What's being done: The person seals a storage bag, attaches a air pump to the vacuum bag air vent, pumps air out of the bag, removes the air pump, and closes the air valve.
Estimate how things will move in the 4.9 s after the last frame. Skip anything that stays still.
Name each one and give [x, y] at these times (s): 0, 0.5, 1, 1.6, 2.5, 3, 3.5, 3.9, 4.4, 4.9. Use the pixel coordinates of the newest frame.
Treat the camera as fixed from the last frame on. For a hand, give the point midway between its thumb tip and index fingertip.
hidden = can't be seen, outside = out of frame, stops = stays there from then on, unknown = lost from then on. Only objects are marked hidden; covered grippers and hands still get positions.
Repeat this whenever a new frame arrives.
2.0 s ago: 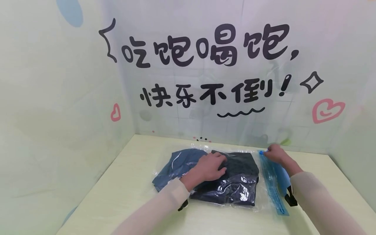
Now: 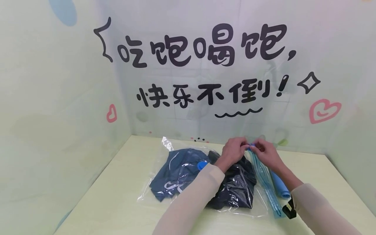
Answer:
clear vacuum storage bag with clothes: [211, 180] [212, 180] [212, 180] [211, 180] [211, 180] [209, 180] [209, 180] [207, 180] [204, 178] [203, 177]
small blue zip slider clip: [250, 146] [251, 148] [253, 155] [256, 157] [262, 164] [266, 177] [268, 184] [266, 191] [263, 200] [264, 208]
left hand: [242, 146] [243, 147] [245, 148] [247, 146] [246, 141] [246, 140] [248, 141] [247, 140] [245, 138] [244, 138]
right hand: [246, 146] [245, 149] [249, 156] [251, 158] [256, 166] [260, 177] [262, 186] [261, 192] [258, 200] [257, 205]

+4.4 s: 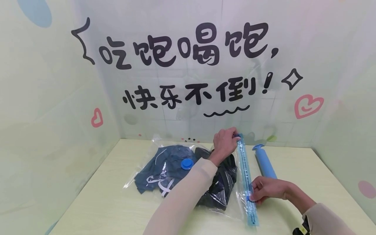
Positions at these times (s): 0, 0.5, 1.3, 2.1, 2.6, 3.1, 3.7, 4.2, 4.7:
small blue zip slider clip: [250, 198] [251, 206] [252, 216] [255, 210] stops
left hand: [234, 137] [232, 136] [230, 137] [212, 142] [186, 156] [183, 161] unknown
right hand: [248, 197] [247, 202] [245, 212] [241, 178] [243, 170] [244, 167] [244, 168] [244, 168] [241, 162]

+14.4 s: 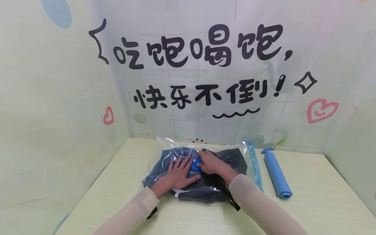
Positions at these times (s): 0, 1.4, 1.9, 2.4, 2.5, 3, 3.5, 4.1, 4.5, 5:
round blue valve cap: [198, 163] hidden [262, 170] stops
light blue hand air pump: [277, 174] [277, 174] [277, 174] [276, 174] [276, 174] [276, 170] [270, 149] [243, 136] [222, 136] [207, 136]

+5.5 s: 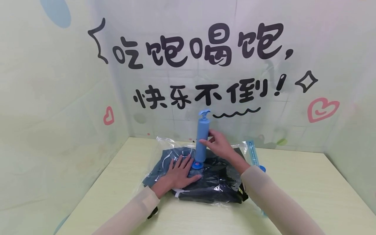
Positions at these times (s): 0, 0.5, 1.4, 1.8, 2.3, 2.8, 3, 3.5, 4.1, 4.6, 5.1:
light blue hand air pump: [202, 138] [199, 140] [197, 143] stops
right hand: [195, 136] [192, 138] [190, 143] [189, 144] [190, 145] [189, 145] [189, 144] [189, 142] [191, 146] [190, 145] [190, 142]

